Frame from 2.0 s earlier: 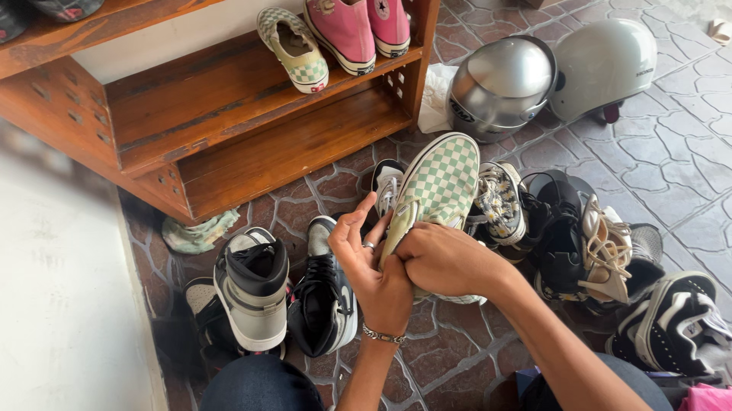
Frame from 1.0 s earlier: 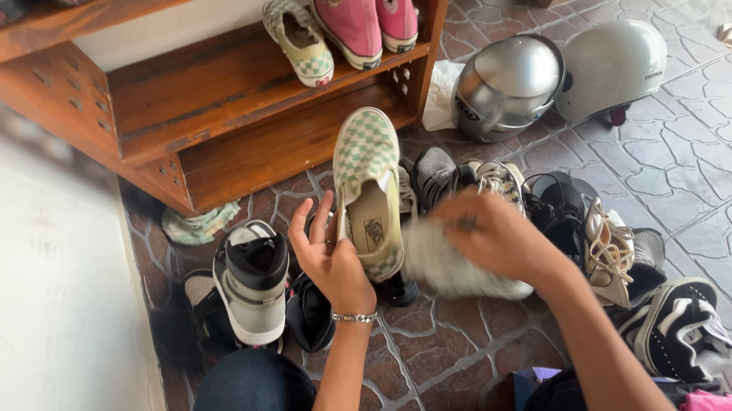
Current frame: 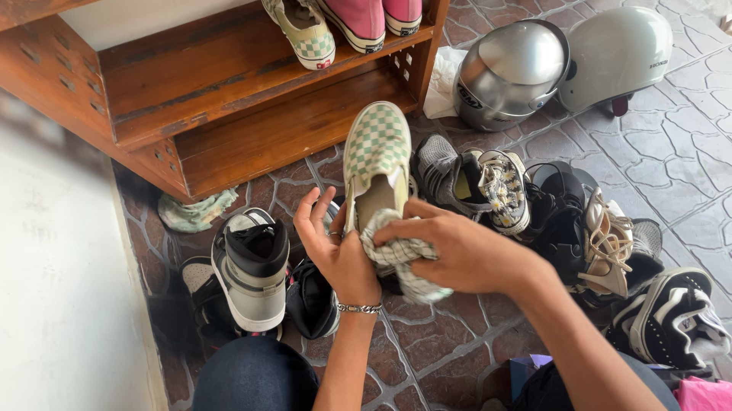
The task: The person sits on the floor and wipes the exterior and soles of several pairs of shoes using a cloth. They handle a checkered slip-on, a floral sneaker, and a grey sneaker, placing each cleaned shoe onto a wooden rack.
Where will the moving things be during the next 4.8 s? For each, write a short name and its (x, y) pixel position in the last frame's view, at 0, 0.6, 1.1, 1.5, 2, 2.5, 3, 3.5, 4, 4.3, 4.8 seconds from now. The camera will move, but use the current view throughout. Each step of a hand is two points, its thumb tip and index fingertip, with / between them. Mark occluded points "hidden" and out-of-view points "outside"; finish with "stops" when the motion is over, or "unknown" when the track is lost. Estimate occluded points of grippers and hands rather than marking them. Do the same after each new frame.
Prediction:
green checkered slip-on shoe: (376, 183) (384, 185) (395, 191) (392, 193) (342, 174) (308, 173) (277, 127) (250, 65) (259, 55) (251, 47) (251, 47)
green and white plaid cloth: (403, 253) (417, 265) (389, 200) (434, 140) (413, 283) (383, 308) (349, 257) (323, 164) (311, 136) (318, 167) (312, 174)
left hand: (357, 229)/(315, 190) (359, 235)/(318, 193) (363, 237)/(332, 190) (356, 244)/(331, 192) (329, 234)/(286, 192) (322, 237)/(278, 192) (315, 188)/(288, 165) (317, 162)/(285, 143) (305, 138)/(278, 113) (276, 116)/(266, 92) (292, 101)/(272, 90)
right hand: (422, 269)/(379, 241) (445, 287)/(404, 271) (420, 225)/(379, 195) (448, 160)/(440, 114) (412, 238)/(399, 235) (344, 234)/(364, 250) (328, 177)/(325, 194) (303, 108)/(310, 133) (300, 85)/(316, 112) (277, 99)/(315, 87) (281, 97)/(307, 83)

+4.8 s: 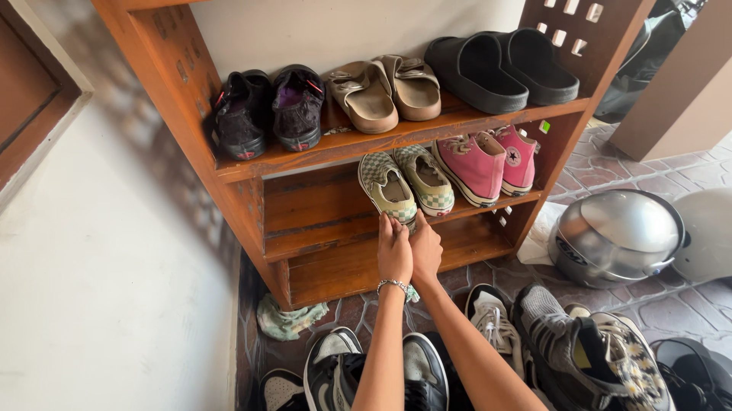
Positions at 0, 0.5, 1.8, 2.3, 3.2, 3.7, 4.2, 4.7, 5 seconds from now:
green and white plaid cloth: (411, 292) (407, 291) outside outside outside (682, 375) (603, 380) outside outside
black daisy-print high-top sneaker: (631, 360) (631, 360) (629, 360) (636, 354) (618, 382) (618, 399) (612, 407) outside (576, 409)
left hand: (402, 224)/(381, 210) (407, 227)/(381, 209) (597, 373)/(588, 370) (600, 376)/(587, 373) (567, 324)/(574, 326) (579, 388)/(576, 343) (549, 378)/(540, 319) (548, 362)/(557, 343) (518, 353)/(516, 333)
right hand: (394, 220)/(415, 208) (394, 222)/(410, 221) (607, 381)/(625, 372) (606, 367)/(621, 366) outside (725, 355)/(726, 339) (590, 389)/(605, 375) outside/(608, 410) outside

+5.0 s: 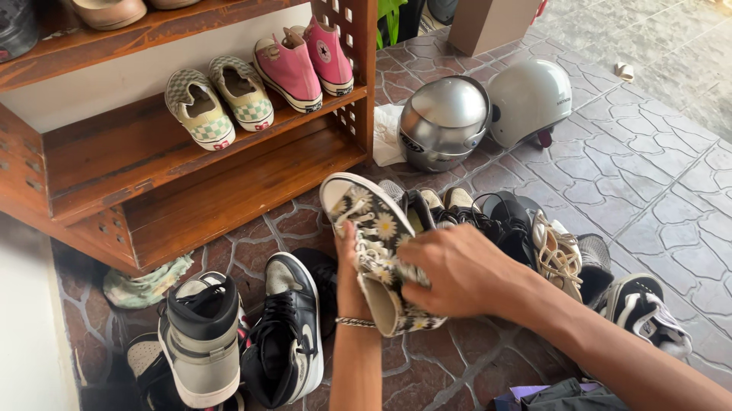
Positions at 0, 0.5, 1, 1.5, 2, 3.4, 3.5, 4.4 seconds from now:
green and white plaid cloth: (412, 272) (414, 184) (394, 225) (437, 220) (380, 248) (396, 239) (403, 234) (379, 281)
black daisy-print high-top sneaker: (381, 253) (416, 269) (429, 322) (445, 320) (448, 340) (440, 350) (445, 350) (439, 349)
left hand: (347, 230)/(356, 220) (401, 222)/(371, 202) (407, 275)/(384, 248) (411, 268)/(413, 245) (389, 267)/(413, 256) (379, 271)/(414, 277) (383, 277)/(410, 268) (375, 280)/(400, 274)
right hand: (414, 282)/(412, 267) (416, 188)/(409, 162) (383, 225)/(389, 210) (419, 187)/(419, 196) (372, 260)/(369, 239) (384, 243)/(391, 240) (388, 238)/(396, 237) (369, 298)/(377, 277)

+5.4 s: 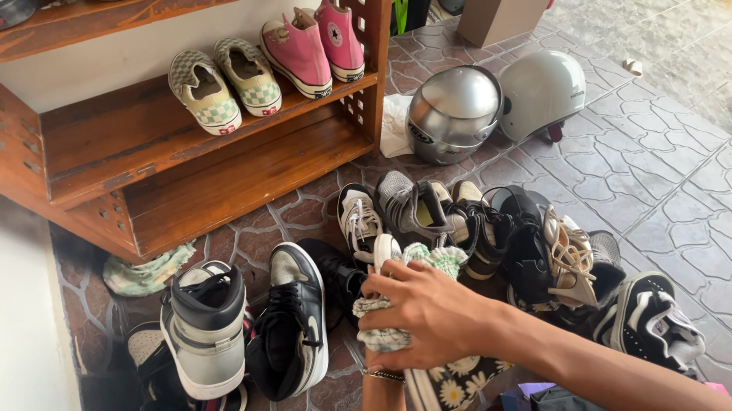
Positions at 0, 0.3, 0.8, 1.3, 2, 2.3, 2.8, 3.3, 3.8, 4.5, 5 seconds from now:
green and white plaid cloth: (395, 308) (385, 291) (421, 235) (378, 276) (407, 251) (426, 227) (419, 247) (407, 266) (402, 289) (410, 226) (389, 251)
black daisy-print high-top sneaker: (440, 354) (442, 341) (446, 330) (400, 284) (367, 281) (352, 274) (343, 276) (356, 272) (359, 269) (363, 284) (389, 286)
left hand: (385, 278)/(414, 275) (385, 285)/(413, 280) (423, 286)/(408, 259) (346, 281)/(364, 259) (355, 267)/(342, 254) (346, 268)/(315, 274) (323, 280)/(311, 271) (331, 281)/(349, 258) (358, 280)/(380, 262) (342, 290)/(379, 276) (365, 281)/(396, 262)
right hand: (377, 357)/(367, 325) (369, 309)/(369, 289) (407, 208)/(407, 208) (368, 298)/(366, 257) (403, 279)/(390, 260) (422, 241)/(412, 214) (416, 260)/(406, 253) (394, 288)/(397, 247) (398, 315)/(401, 282) (411, 224)/(413, 200) (408, 280)/(386, 248)

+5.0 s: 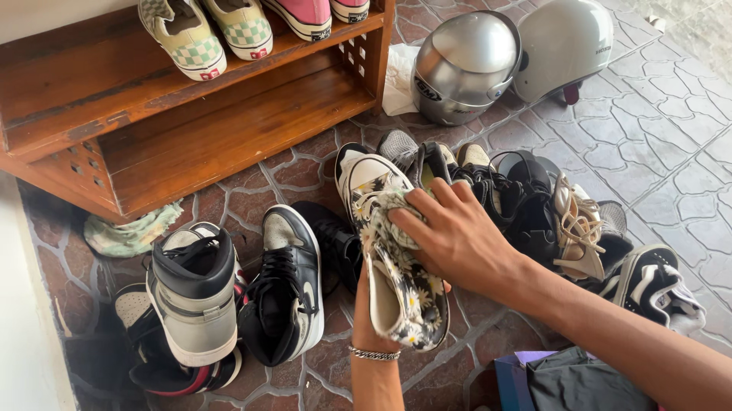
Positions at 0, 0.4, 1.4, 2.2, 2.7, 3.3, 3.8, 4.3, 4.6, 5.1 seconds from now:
green and white plaid cloth: (398, 219) (411, 239) (454, 141) (457, 128) (465, 117) (388, 153) (417, 105) (380, 166) (434, 216) (411, 137)
black daisy-print high-top sneaker: (396, 257) (384, 251) (394, 165) (421, 107) (395, 137) (383, 131) (399, 166) (382, 143) (389, 139) (389, 152)
left hand: (369, 251)/(404, 231) (359, 249)/(389, 230) (353, 157)/(382, 133) (395, 126)/(393, 127) (358, 136)/(382, 152) (329, 143)/(365, 146) (368, 149)/(396, 156) (340, 177)/(369, 168) (335, 174)/(373, 163) (352, 162)/(385, 161)
right hand: (417, 252)/(396, 217) (419, 272)/(398, 239) (437, 159)/(444, 107) (429, 155)/(447, 121) (451, 129)/(459, 96) (388, 215)/(379, 178) (420, 111)/(435, 72) (376, 204)/(384, 163) (441, 228)/(444, 180) (405, 158)/(420, 124)

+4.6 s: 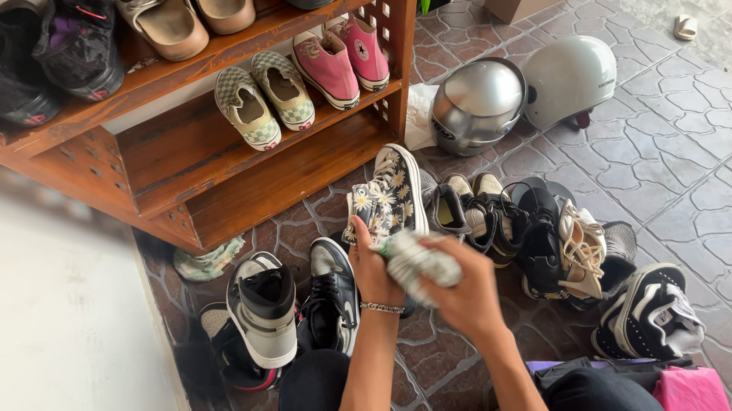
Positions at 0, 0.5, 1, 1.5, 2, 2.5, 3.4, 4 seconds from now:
green and white plaid cloth: (419, 263) (405, 199) (389, 250) (400, 214) (408, 213) (447, 190) (404, 194) (450, 156)
black daisy-print high-top sneaker: (388, 202) (389, 211) (371, 210) (372, 210) (374, 212) (398, 209) (403, 225) (411, 248)
left hand: (350, 230)/(377, 220) (362, 221)/(387, 216) (338, 230)/(370, 227) (345, 225)/(374, 213) (348, 223)/(371, 216) (364, 212)/(384, 212) (421, 247)/(406, 216) (397, 279)/(410, 244)
right hand: (424, 271)/(424, 237) (400, 215)/(410, 189) (388, 278)/(388, 248) (400, 229)/(408, 204) (407, 217)/(412, 197) (445, 183)/(431, 180) (391, 214)/(396, 168) (444, 141)/(440, 152)

